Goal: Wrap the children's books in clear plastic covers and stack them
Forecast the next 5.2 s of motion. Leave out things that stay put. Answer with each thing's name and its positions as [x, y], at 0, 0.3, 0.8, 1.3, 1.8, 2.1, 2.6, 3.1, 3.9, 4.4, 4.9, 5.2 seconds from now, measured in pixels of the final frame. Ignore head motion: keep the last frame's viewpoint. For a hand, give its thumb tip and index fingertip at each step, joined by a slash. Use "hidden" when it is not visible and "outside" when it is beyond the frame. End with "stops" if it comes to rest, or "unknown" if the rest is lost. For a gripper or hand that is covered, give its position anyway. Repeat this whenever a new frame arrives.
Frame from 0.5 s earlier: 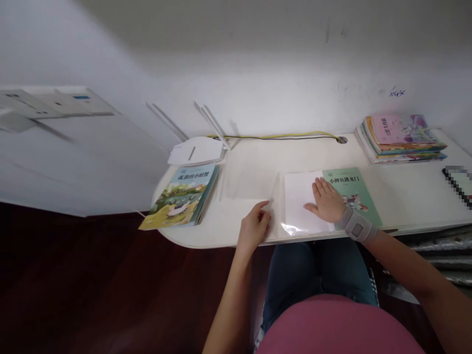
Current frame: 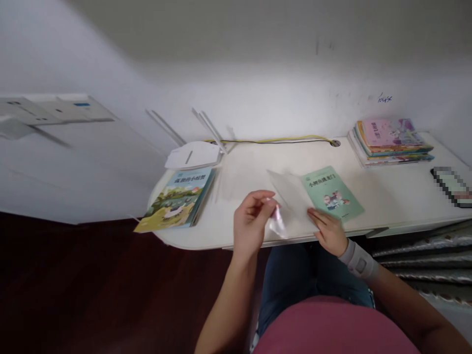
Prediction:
green children's book: [324, 197] [327, 195] [325, 200] [325, 193] [325, 191] [322, 191] [319, 187] [319, 189] [318, 189] [318, 185] [318, 188] [320, 191]
clear plastic book cover: [299, 202] [328, 188] [326, 195] [325, 189] [325, 188] [322, 189] [319, 186] [319, 188] [318, 187] [318, 184] [318, 187] [320, 190]
left hand: [272, 203]/[272, 195] [318, 204]/[305, 176] [310, 183]/[301, 176] [300, 167]/[299, 167] [308, 170]/[305, 163] [338, 185]/[325, 174] [333, 180]/[327, 168] [322, 182]/[320, 170] [293, 173]/[290, 164] [301, 171]/[296, 168] [297, 169]/[294, 174] [295, 173]/[291, 179]
right hand: [309, 230]/[304, 215] [341, 209]/[334, 213] [353, 184]/[353, 188] [348, 174]/[346, 173] [341, 167]/[337, 165] [340, 167]/[338, 165] [321, 166]/[318, 166] [317, 181]/[316, 170] [326, 178]/[324, 173] [333, 172]/[331, 167] [338, 167]/[338, 172] [336, 170]/[339, 175]

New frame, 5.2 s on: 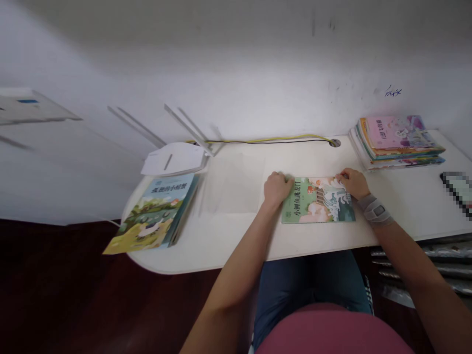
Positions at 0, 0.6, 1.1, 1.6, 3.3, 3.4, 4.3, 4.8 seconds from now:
green children's book: [319, 199] [319, 199] [319, 198] [319, 197] [399, 125] [402, 126] [405, 132] [405, 132]
clear plastic book cover: [319, 198] [319, 199] [319, 198] [319, 197] [399, 125] [402, 126] [405, 132] [405, 132]
clear plastic book cover: [232, 184] [232, 184] [232, 184] [232, 184] [232, 184] [232, 184] [227, 188] [241, 191]
left hand: [292, 179]/[287, 185] [298, 181]/[299, 180] [299, 178]/[297, 176] [296, 173]/[293, 177] [378, 123]/[378, 122] [378, 121]/[377, 118] [262, 198]/[251, 190] [249, 193]/[253, 197]
right hand: [337, 175]/[340, 180] [301, 195]/[298, 182] [333, 188]/[336, 173] [332, 188]/[336, 173] [343, 180]/[339, 176] [344, 180]/[339, 176] [345, 183]/[340, 176] [342, 185]/[339, 176]

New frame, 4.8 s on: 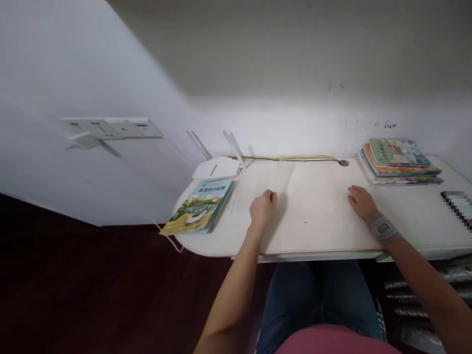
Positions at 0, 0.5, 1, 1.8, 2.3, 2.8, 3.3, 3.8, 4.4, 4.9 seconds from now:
blue children's book: [198, 206] [198, 206] [198, 206] [198, 206] [202, 205] [259, 206] [320, 208] [296, 210] [294, 207] [310, 206]
clear plastic book cover: [268, 192] [329, 179] [326, 209] [319, 207] stops
left hand: [273, 195]/[275, 200] [306, 201]/[311, 201] [291, 221]/[291, 208] [262, 209]/[264, 200] [215, 218]/[211, 218] unknown
right hand: [349, 197]/[346, 189] [363, 211]/[375, 195] [352, 231]/[352, 219] [334, 233]/[333, 220] [330, 236]/[329, 225] [330, 234]/[328, 223] [330, 235]/[330, 223] [328, 234]/[325, 223] [313, 235]/[312, 222] [344, 237]/[348, 227]

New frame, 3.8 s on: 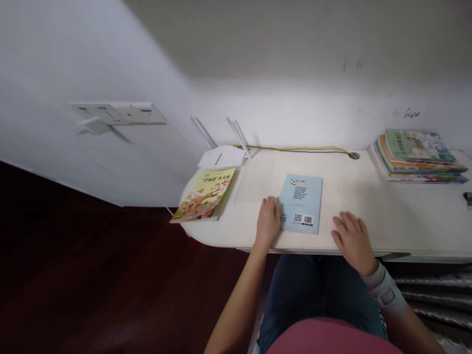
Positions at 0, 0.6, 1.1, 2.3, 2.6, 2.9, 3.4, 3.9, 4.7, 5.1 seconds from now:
blue children's book: [301, 204] [298, 200] [318, 200] [321, 207] [323, 208] [324, 209] [327, 207] [324, 207] [328, 207] [331, 206]
clear plastic book cover: [324, 206] [324, 206] [324, 206] [334, 207] [334, 208] [334, 209] [328, 207] [326, 206] [328, 207] [331, 206]
left hand: [277, 206]/[279, 200] [281, 206]/[278, 196] [341, 220]/[355, 208] [354, 231]/[360, 219] [357, 234]/[362, 221] [358, 236]/[365, 222] [310, 207]/[302, 193] [296, 206]/[291, 193] [300, 208]/[294, 195] [300, 208]/[294, 196]
right hand: [333, 231]/[331, 219] [318, 231]/[317, 217] [350, 235]/[355, 225] [354, 245]/[362, 218] [353, 245]/[363, 219] [353, 245]/[363, 218] [343, 241]/[349, 214] [328, 238]/[331, 217] [331, 236]/[335, 215] [322, 235]/[322, 215]

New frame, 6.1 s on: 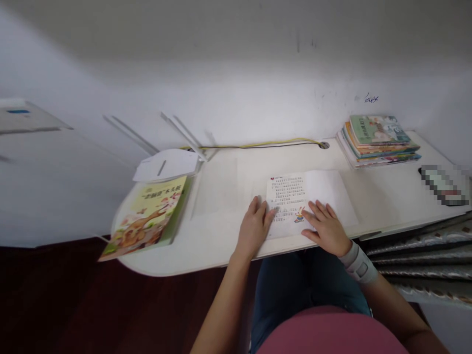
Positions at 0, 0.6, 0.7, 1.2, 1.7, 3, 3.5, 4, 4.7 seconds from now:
blue children's book: [306, 204] [308, 203] [308, 203] [310, 202] [311, 202] [313, 200] [315, 201] [320, 199] [312, 201]
clear plastic book cover: [305, 205] [307, 204] [307, 204] [309, 203] [309, 203] [313, 201] [316, 204] [312, 203] [308, 203]
left hand: [274, 211]/[268, 203] [275, 212]/[269, 203] [275, 211]/[270, 202] [277, 213]/[270, 201] [272, 211]/[264, 199] [275, 208]/[269, 198] [276, 196]/[280, 192] [299, 213]/[294, 199] [299, 210]/[290, 193]

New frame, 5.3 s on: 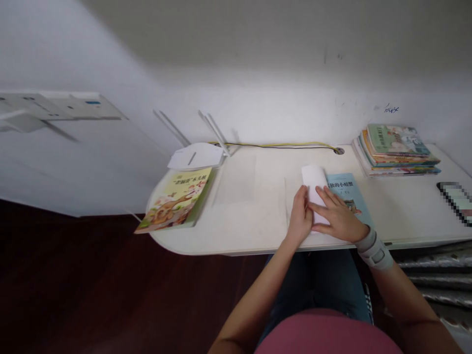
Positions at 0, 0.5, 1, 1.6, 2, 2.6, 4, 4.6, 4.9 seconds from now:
blue children's book: [334, 202] [339, 199] [345, 199] [341, 200] [342, 200] [345, 202] [345, 204] [342, 206] [337, 206]
clear plastic book cover: [307, 204] [301, 200] [302, 200] [300, 201] [299, 200] [301, 201] [300, 202] [299, 202] [296, 202]
left hand: [308, 206]/[306, 187] [310, 212]/[306, 191] [315, 215]/[311, 202] [314, 216]/[308, 199] [315, 219]/[309, 201] [320, 220]/[307, 200] [321, 222]/[309, 199] [320, 222]/[310, 201] [309, 218]/[297, 197]
right hand: [313, 228]/[308, 204] [312, 212]/[309, 207] [324, 210]/[319, 202] [320, 211]/[314, 199] [317, 183]/[317, 166] [320, 182]/[321, 176] [319, 185]/[320, 179] [324, 191]/[328, 176] [320, 211]/[326, 189]

